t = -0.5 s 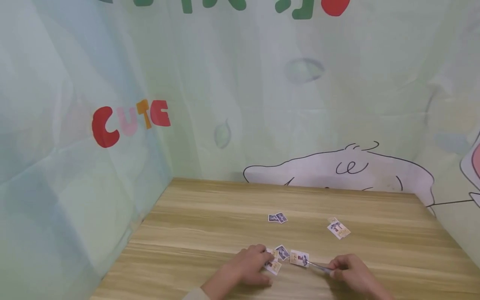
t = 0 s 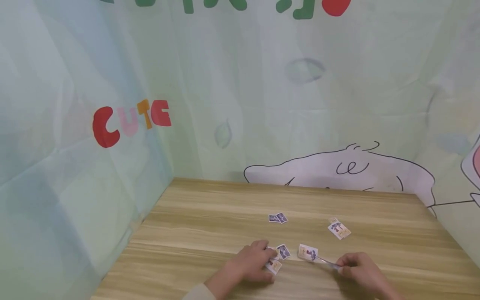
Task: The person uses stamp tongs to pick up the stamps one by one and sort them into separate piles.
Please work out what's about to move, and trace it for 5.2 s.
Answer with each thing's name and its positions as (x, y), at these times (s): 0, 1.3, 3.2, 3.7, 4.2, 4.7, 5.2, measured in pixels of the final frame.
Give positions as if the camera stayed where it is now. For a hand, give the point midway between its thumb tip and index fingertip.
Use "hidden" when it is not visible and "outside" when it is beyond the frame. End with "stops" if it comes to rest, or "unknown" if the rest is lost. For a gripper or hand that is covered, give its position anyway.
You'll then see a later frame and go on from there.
metal stamp tongs: (329, 264) (352, 257) (366, 248) (368, 249) (367, 248) (366, 247) (358, 245)
large cream and orange stamp: (307, 253) (331, 243) (348, 235) stops
right hand: (327, 267) (351, 261) (361, 252) (362, 253) unknown

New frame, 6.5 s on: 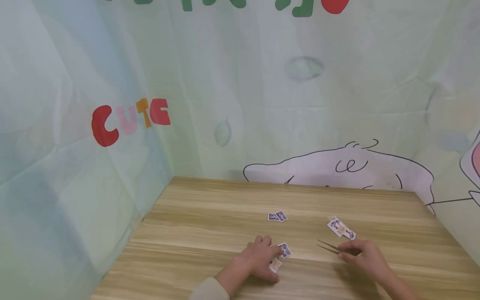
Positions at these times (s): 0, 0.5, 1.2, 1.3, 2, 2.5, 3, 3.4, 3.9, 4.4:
metal stamp tongs: (333, 248) (322, 257) (310, 263) (309, 263) (303, 261) (302, 258) (301, 255) (302, 255) (305, 252) (308, 245)
small purple stamp: (284, 250) (284, 250) (284, 249) (284, 249) (284, 249) (284, 249) (285, 249) (285, 247) (288, 242) (290, 236)
left hand: (272, 265) (271, 264) (273, 262) (274, 263) (275, 263) (274, 265) (274, 266) (271, 265) (266, 270) (261, 273)
right hand: (328, 251) (319, 259) (307, 264) (306, 265) (300, 263) (298, 259) (299, 257) (299, 257) (303, 255) (305, 247)

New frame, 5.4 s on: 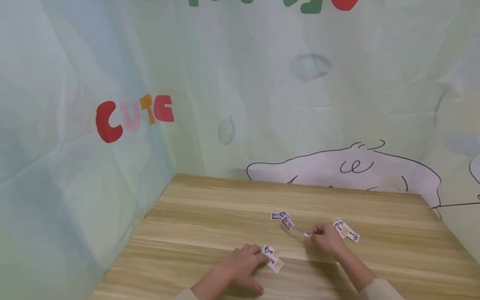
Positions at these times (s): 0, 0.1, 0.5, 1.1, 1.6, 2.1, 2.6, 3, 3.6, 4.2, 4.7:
metal stamp tongs: (302, 232) (302, 232) (299, 231) (300, 227) (301, 225) (300, 238) (299, 250) (297, 256) (293, 258) stops
right hand: (300, 235) (299, 234) (296, 233) (296, 229) (299, 229) (297, 240) (296, 252) (293, 257) (290, 259) stops

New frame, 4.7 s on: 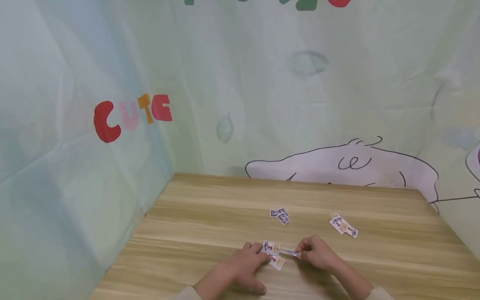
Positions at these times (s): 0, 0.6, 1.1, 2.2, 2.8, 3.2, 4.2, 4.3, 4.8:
metal stamp tongs: (291, 253) (295, 251) (300, 251) (311, 249) (316, 246) (322, 247) (332, 246) (333, 245) (341, 244)
large cream and orange stamp: (271, 247) (275, 246) (280, 245) (291, 242) (296, 238) (301, 239) (312, 235) (313, 234) (320, 233)
right hand: (288, 253) (292, 253) (297, 252) (308, 251) (315, 249) (319, 249) (329, 248) (330, 248) (338, 248)

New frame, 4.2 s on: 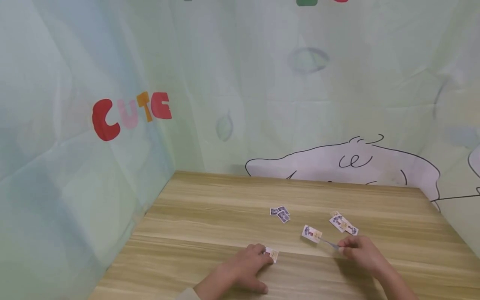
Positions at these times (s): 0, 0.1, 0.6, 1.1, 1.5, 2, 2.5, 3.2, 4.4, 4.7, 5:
metal stamp tongs: (331, 245) (333, 244) (341, 243) (344, 243) (347, 242) (353, 243) (360, 243) (363, 245) (367, 245) (373, 241) (372, 237)
large cream and orange stamp: (312, 234) (313, 233) (320, 231) (324, 231) (327, 231) (332, 231) (340, 232) stops
right hand: (329, 247) (330, 247) (338, 247) (341, 246) (345, 247) (350, 247) (358, 248) (360, 248) (363, 250) (366, 244) (365, 239)

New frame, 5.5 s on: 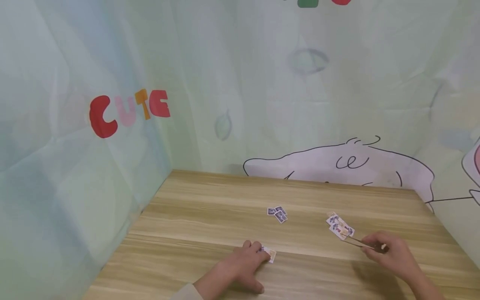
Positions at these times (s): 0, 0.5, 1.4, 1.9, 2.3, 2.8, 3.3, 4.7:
metal stamp tongs: (361, 243) (342, 243) (315, 253) (303, 258) (296, 258) (291, 257) (289, 256) (294, 260)
right hand: (352, 245) (337, 246) (311, 255) (301, 259) (295, 259) (290, 259) (286, 259) (293, 261)

